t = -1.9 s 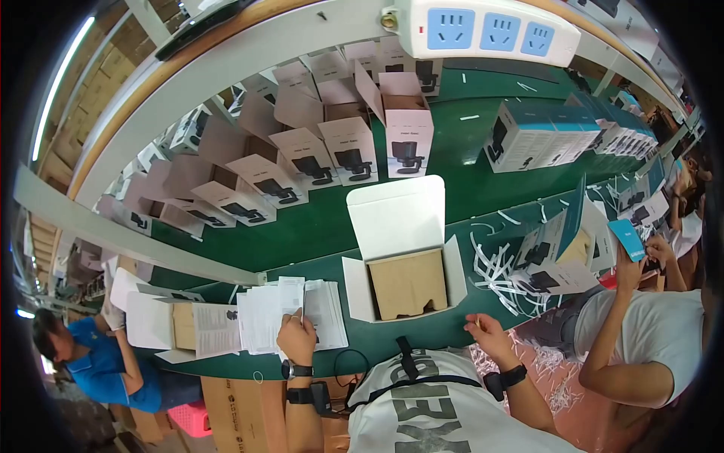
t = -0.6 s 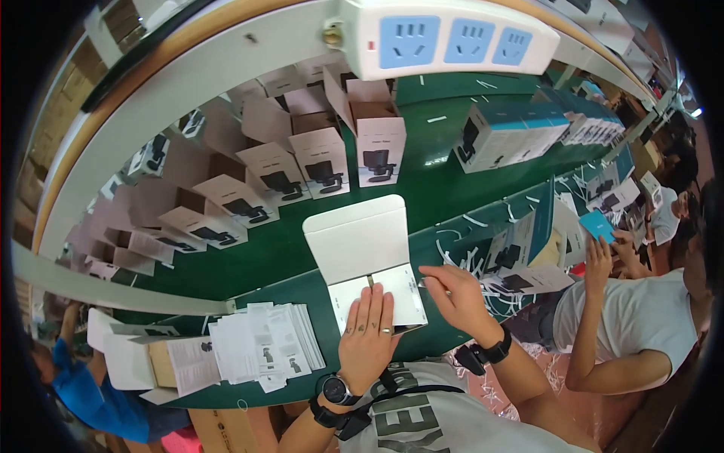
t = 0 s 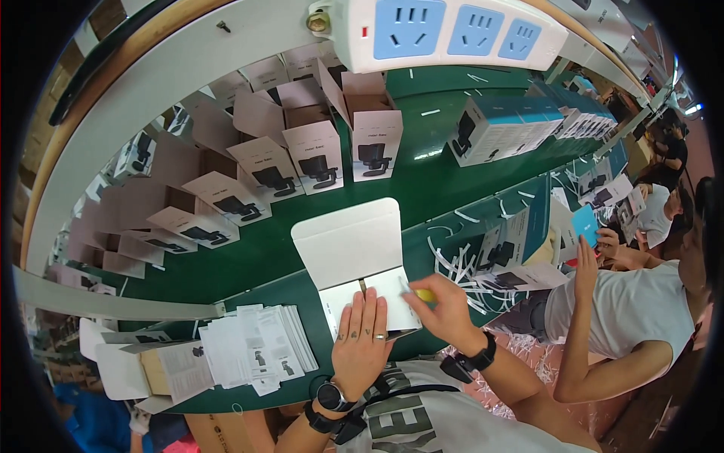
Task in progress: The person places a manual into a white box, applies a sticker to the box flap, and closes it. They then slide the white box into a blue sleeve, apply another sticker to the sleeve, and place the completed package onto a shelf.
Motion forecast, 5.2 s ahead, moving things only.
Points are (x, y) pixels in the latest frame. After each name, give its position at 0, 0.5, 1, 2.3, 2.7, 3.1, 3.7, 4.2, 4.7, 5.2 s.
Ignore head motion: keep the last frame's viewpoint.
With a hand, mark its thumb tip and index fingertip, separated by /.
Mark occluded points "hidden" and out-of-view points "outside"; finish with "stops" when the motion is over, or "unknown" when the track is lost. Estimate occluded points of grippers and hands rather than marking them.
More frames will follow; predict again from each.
white product box with blue lid: (365, 297) (371, 289) (368, 287) (339, 328) (338, 325) (332, 336) (329, 323) (331, 319) (327, 312) (194, 254)
small yellow utility knife: (421, 294) (434, 298) (312, 311) (300, 331) (306, 349) (413, 336) (383, 359) (377, 361) hidden hidden
left hand: (389, 340)/(381, 298) (389, 338)/(380, 303) (364, 349)/(366, 329) (331, 367)/(329, 348) (331, 370)/(325, 345) (309, 376)/(286, 330) (324, 366)/(301, 341) (359, 357)/(349, 321) (335, 351)/(318, 305) (192, 290)/(172, 247)
right hand: (410, 299)/(416, 290) (422, 301)/(427, 293) (317, 308)/(313, 302) (293, 345)/(290, 336) (302, 364)/(296, 355) (413, 355)/(409, 319) (364, 352)/(364, 340) (362, 355)/(353, 341) (360, 346)/(354, 335) (384, 315)/(383, 307)

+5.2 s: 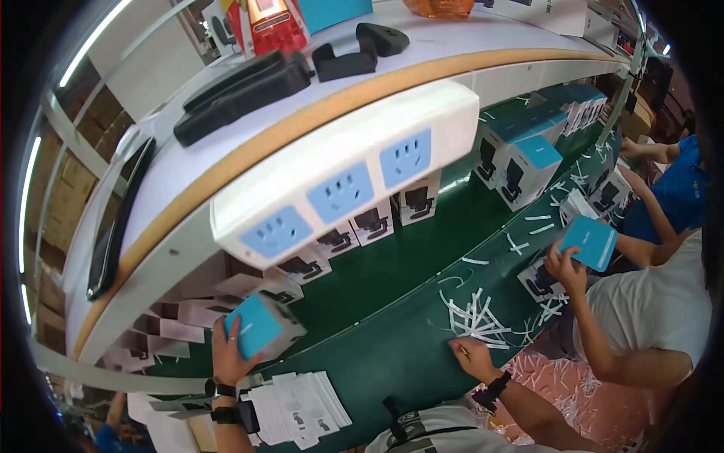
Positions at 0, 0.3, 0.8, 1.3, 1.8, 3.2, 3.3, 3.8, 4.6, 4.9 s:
white product box with blue lid: (262, 326) (276, 327) (247, 335) stops
white product box with blue lid: (371, 222) (373, 225) (377, 230) (415, 349) (373, 369) (353, 375) (354, 375) (350, 377) (345, 378) (350, 374)
small yellow utility knife: hidden hidden hidden hidden (435, 385) (389, 362) (383, 363) (374, 383) (314, 383) (294, 382)
left hand: (266, 360)/(241, 322) (263, 327)/(236, 303) (357, 228)/(357, 225) (312, 396)/(301, 385) (308, 410)/(304, 411) (372, 414)/(356, 386) (372, 415)/(356, 386) unknown
right hand: (453, 352)/(451, 345) (459, 349)/(461, 348) (460, 346)/(461, 342) (442, 342)/(441, 328) (426, 398)/(421, 378) (380, 366)/(383, 357) (375, 365)/(379, 358) (366, 386)/(367, 375) (386, 403)/(379, 391) (298, 386)/(293, 380)

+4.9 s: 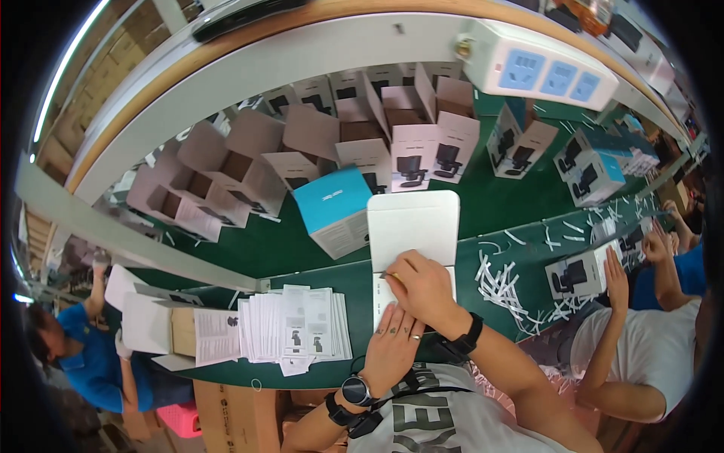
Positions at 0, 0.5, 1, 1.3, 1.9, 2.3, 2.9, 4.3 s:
white product box with blue lid: (414, 289) (412, 283) (410, 284) (405, 279) (394, 314) (379, 298) (378, 298) (275, 226)
small yellow utility knife: (388, 275) (382, 292) (433, 285) (463, 280) (360, 299) (386, 319) (426, 331) hidden
left hand: (418, 338)/(421, 314) (408, 343)/(416, 319) (404, 333)/(413, 304) (401, 340)/(406, 303) (381, 340)/(383, 316) (381, 334)/(366, 294) (367, 339)/(355, 311) (276, 258)/(257, 205)
right hand: (388, 281)/(389, 273) (378, 297)/(380, 285) (482, 264)/(482, 255) (466, 255)/(462, 241) (359, 310)/(353, 301) (376, 337)/(376, 323) (409, 327)/(411, 308) (430, 133)/(429, 118)

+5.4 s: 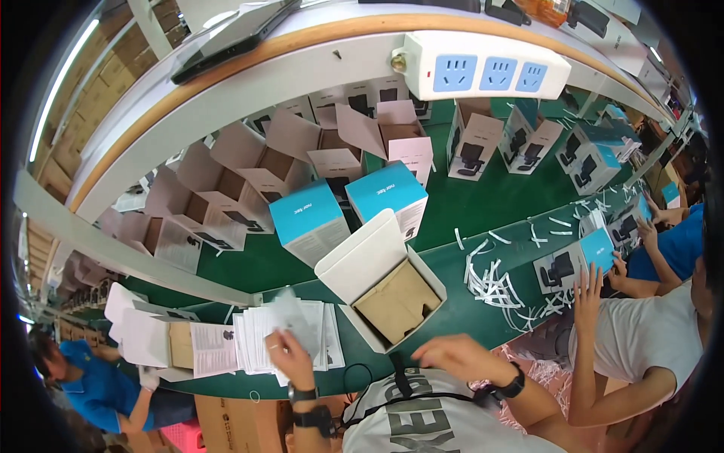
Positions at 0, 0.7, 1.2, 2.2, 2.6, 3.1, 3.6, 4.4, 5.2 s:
white product box with blue lid: (391, 297) (395, 299) (392, 294) (368, 304) (368, 307) (365, 306) (362, 303) (347, 334) (336, 342)
small yellow utility knife: hidden (466, 333) (452, 277) (413, 303) (463, 349) (331, 305) (319, 311) (398, 346) (299, 345)
folded white paper manual: (292, 317) (352, 304) hidden hidden hidden hidden hidden hidden hidden
left hand: (287, 336)/(282, 330) (366, 320)/(353, 286) (384, 335)/(349, 309) (393, 345)/(385, 309) (390, 346)/(376, 317) (372, 356)/(373, 331) (365, 367)/(369, 345) (340, 369)/(341, 346) (325, 380)/(326, 364)
right hand: (428, 359)/(419, 356) (455, 335)/(446, 334) (435, 284)/(433, 272) (404, 302)/(406, 294) (450, 358)/(452, 353) (336, 308)/(335, 302) (318, 316)/(315, 308) (377, 351)/(362, 340) (300, 364)/(296, 352)

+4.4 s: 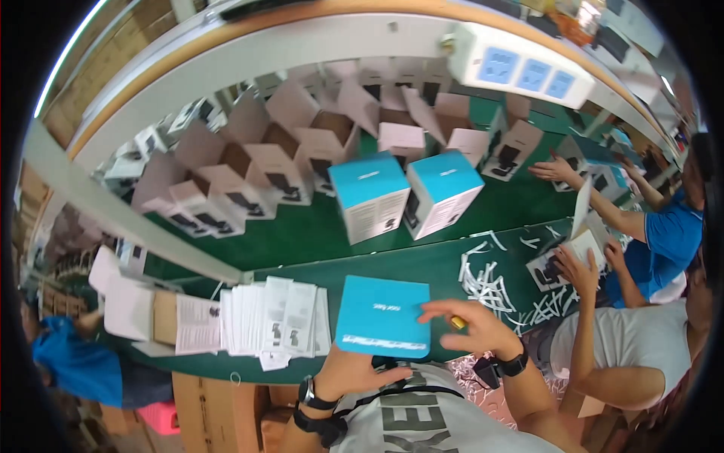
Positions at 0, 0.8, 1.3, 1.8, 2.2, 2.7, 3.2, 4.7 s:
white product box with blue lid: (385, 317) (374, 325) (369, 323) (337, 315) (342, 309) (334, 309) (332, 313) (492, 177)
small yellow utility knife: (456, 322) (353, 322) (353, 332) (407, 341) (400, 345) (381, 354) hidden (431, 323)
left hand: (387, 351)/(391, 326) (373, 363)/(374, 345) (371, 364)/(368, 342) (334, 344)/(313, 320) (324, 349)/(314, 330) (345, 348)/(340, 320) (341, 346)/(330, 294) (512, 193)/(493, 151)
right hand: (435, 328)/(417, 318) (352, 344)/(347, 331) (349, 348)/(339, 335) (389, 348)/(386, 308) (379, 336)/(376, 318) (369, 346)/(361, 335) (358, 345)/(349, 339) (429, 323)/(435, 316)

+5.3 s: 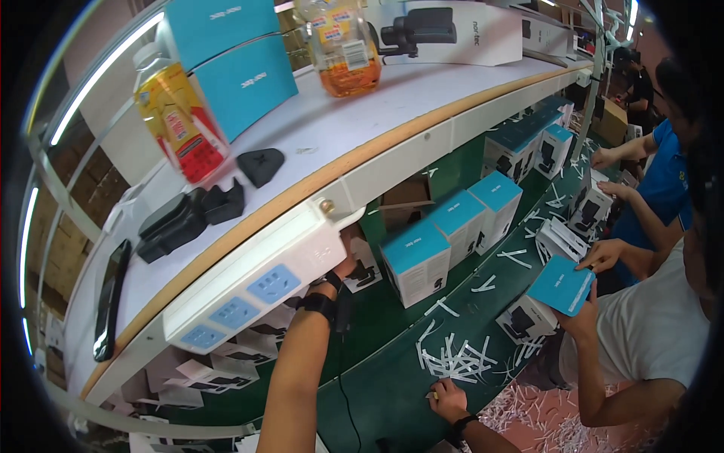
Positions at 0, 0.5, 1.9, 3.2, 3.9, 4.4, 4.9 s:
white product box with blue lid: (360, 263) (379, 398) (346, 434) (357, 419) (363, 418) hidden hidden
small yellow utility knife: (433, 395) hidden (450, 402) (398, 398) (403, 392) (410, 385) (412, 377)
left hand: (355, 251)/(351, 238) (323, 425)/(339, 417) outside (396, 441)/(381, 417) (401, 439)/(387, 417) unknown
right hand: (432, 397)/(434, 391) (449, 376)/(447, 364) (439, 409)/(436, 401) (399, 402)/(400, 394) (398, 405)/(399, 400) (402, 394)/(404, 390) (397, 394)/(406, 386)

